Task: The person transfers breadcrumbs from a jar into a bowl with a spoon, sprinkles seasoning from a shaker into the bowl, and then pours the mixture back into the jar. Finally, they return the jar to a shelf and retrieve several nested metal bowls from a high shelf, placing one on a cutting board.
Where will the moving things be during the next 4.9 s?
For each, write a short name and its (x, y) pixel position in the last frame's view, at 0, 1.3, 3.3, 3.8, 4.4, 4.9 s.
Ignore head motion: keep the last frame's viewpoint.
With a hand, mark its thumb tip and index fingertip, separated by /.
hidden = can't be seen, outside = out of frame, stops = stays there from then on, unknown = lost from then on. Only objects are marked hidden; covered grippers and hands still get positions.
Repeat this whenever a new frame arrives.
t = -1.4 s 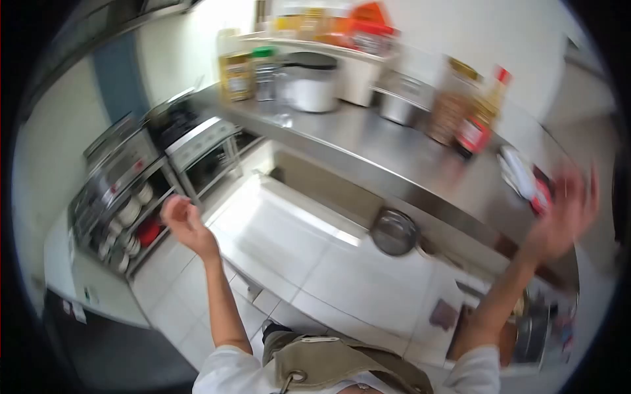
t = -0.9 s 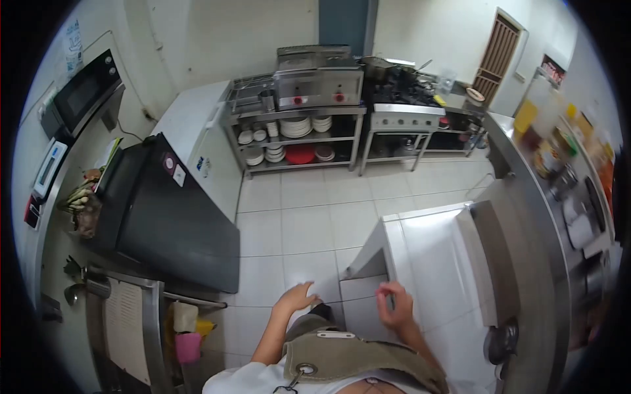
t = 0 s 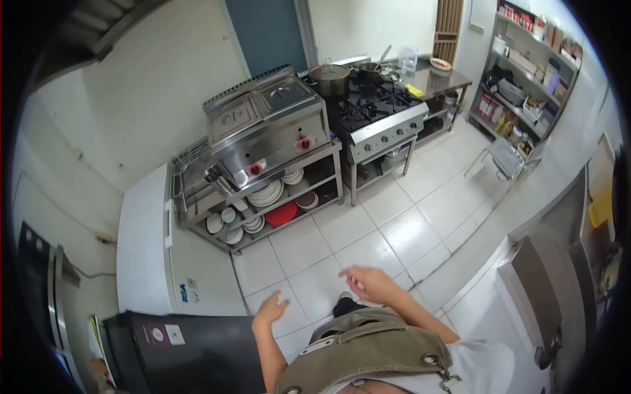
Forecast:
left hand: (290, 303)/(279, 293) (378, 211)/(387, 208) unknown
right hand: (352, 283)/(345, 277) (412, 268)/(437, 266) unknown

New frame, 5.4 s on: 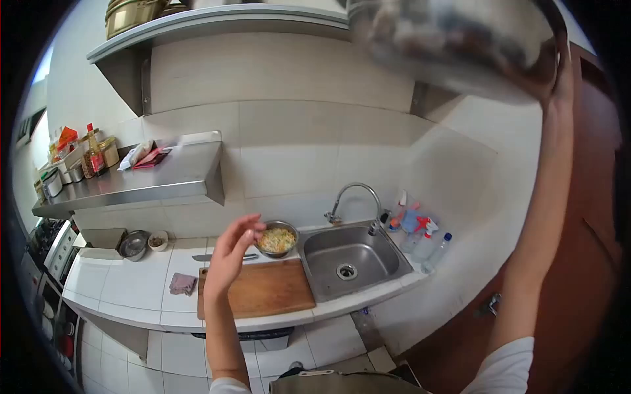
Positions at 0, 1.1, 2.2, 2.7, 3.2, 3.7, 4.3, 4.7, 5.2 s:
stack of large steel mixing bowls: (454, 44) (260, 303) (235, 280) (240, 285) (205, 276) (205, 276) (205, 276) (206, 267) (201, 291)
small shiny steel bowl: hidden (262, 309) (247, 300) (209, 269) (171, 246) (172, 240) (217, 283) (228, 287) (166, 271)
medium steel mixing bowl: hidden (262, 305) (248, 294) (256, 298) (254, 276) (270, 260) (253, 294) (248, 295) (257, 299)
left hand: (251, 232)/(258, 218) (219, 305)/(218, 295) (227, 280)/(225, 273) (183, 266)/(179, 259) (133, 260)/(132, 259) (132, 259)/(130, 256) (193, 284)/(188, 283) (203, 285)/(199, 283) (147, 291)/(144, 292)
right hand: (554, 39)/(529, 27) (310, 326)/(320, 311) (299, 292)/(301, 280) (288, 280)/(292, 272) (288, 253)/(293, 255) (309, 246)/(314, 250) (290, 281)/(294, 280) (289, 289)/(291, 281) (308, 313)/(312, 300)

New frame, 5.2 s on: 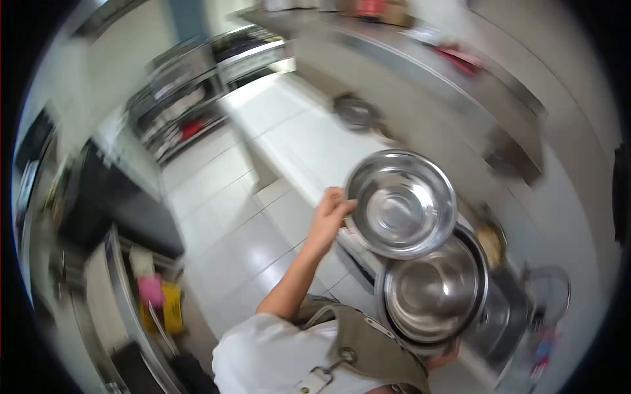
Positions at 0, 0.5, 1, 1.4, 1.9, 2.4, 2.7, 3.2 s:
stack of large steel mixing bowls: (432, 288) (407, 337) (404, 376) outside hidden hidden hidden hidden
small shiny steel bowl: (399, 205) (296, 273) (278, 340) (350, 307) (445, 290) (437, 290) (432, 278) (423, 266)
medium steel mixing bowl: (430, 289) (439, 281) (453, 306) (476, 366) hidden hidden hidden hidden
left hand: (353, 203)/(347, 198) (265, 274)/(257, 271) (255, 337)/(246, 333) (322, 303)/(312, 297) (415, 291)/(407, 287) (410, 283)/(405, 282) (402, 274)/(397, 273) (385, 260)/(382, 261)
right hand: (447, 350)/(459, 340) (432, 305)/(441, 286) (434, 328)/(442, 307) (491, 360)/(503, 342) unknown

